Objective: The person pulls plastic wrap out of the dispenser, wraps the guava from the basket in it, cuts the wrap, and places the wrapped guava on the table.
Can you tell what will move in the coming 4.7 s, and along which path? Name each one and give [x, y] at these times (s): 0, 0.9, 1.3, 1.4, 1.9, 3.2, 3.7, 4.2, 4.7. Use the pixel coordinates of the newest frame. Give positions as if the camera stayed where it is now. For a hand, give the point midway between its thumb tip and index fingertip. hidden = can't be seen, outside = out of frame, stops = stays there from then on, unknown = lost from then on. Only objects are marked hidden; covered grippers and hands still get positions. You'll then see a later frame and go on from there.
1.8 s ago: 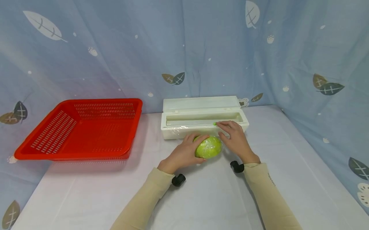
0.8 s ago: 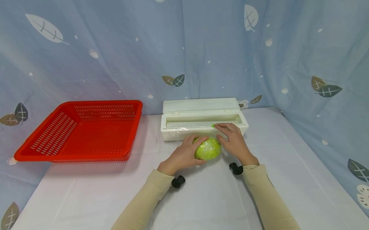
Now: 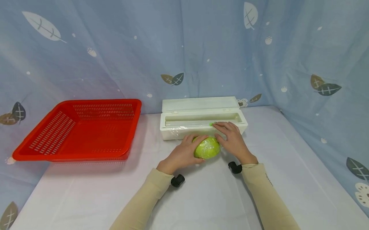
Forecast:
small green slide cutter: [212, 124] [211, 124] [211, 124] [210, 124] [209, 124] [207, 124] [206, 124] stops

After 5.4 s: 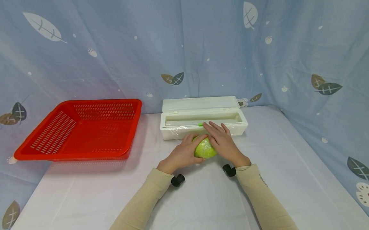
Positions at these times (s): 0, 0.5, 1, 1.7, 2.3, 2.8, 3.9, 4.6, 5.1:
left hand: [206, 149] [205, 149] [206, 149] [203, 148] [196, 137] [193, 136] [201, 127] stops
right hand: [205, 130] [206, 130] [203, 135] [198, 145] [198, 147] [197, 147] [199, 144] stops

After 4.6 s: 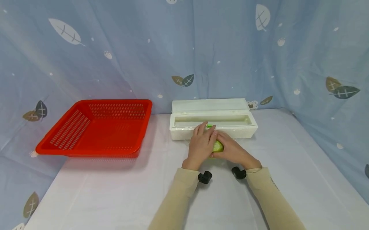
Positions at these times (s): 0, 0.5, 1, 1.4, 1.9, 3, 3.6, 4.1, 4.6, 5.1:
small green slide cutter: [209, 126] [207, 126] hidden hidden hidden [203, 129] [201, 129] [200, 128] [197, 128] [195, 128]
left hand: [215, 130] [213, 129] [211, 129] [210, 127] [209, 129] [207, 130] [204, 130] [203, 130] [200, 129] [198, 128]

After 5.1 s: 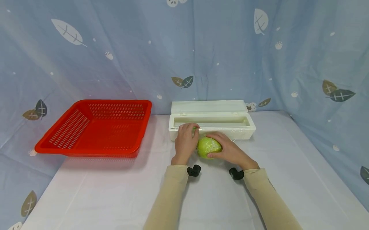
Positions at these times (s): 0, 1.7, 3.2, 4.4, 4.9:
left hand: [197, 129] [194, 127] [193, 127] [180, 124] [181, 124]

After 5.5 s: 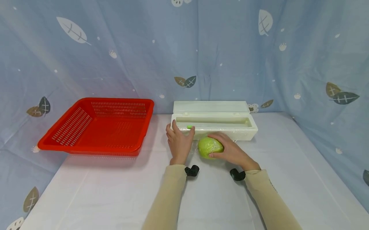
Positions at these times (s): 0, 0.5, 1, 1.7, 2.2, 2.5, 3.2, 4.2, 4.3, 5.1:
small green slide cutter: [190, 127] [189, 127] [188, 127] [187, 127] [185, 126] [185, 126] [183, 127] [181, 126] stops

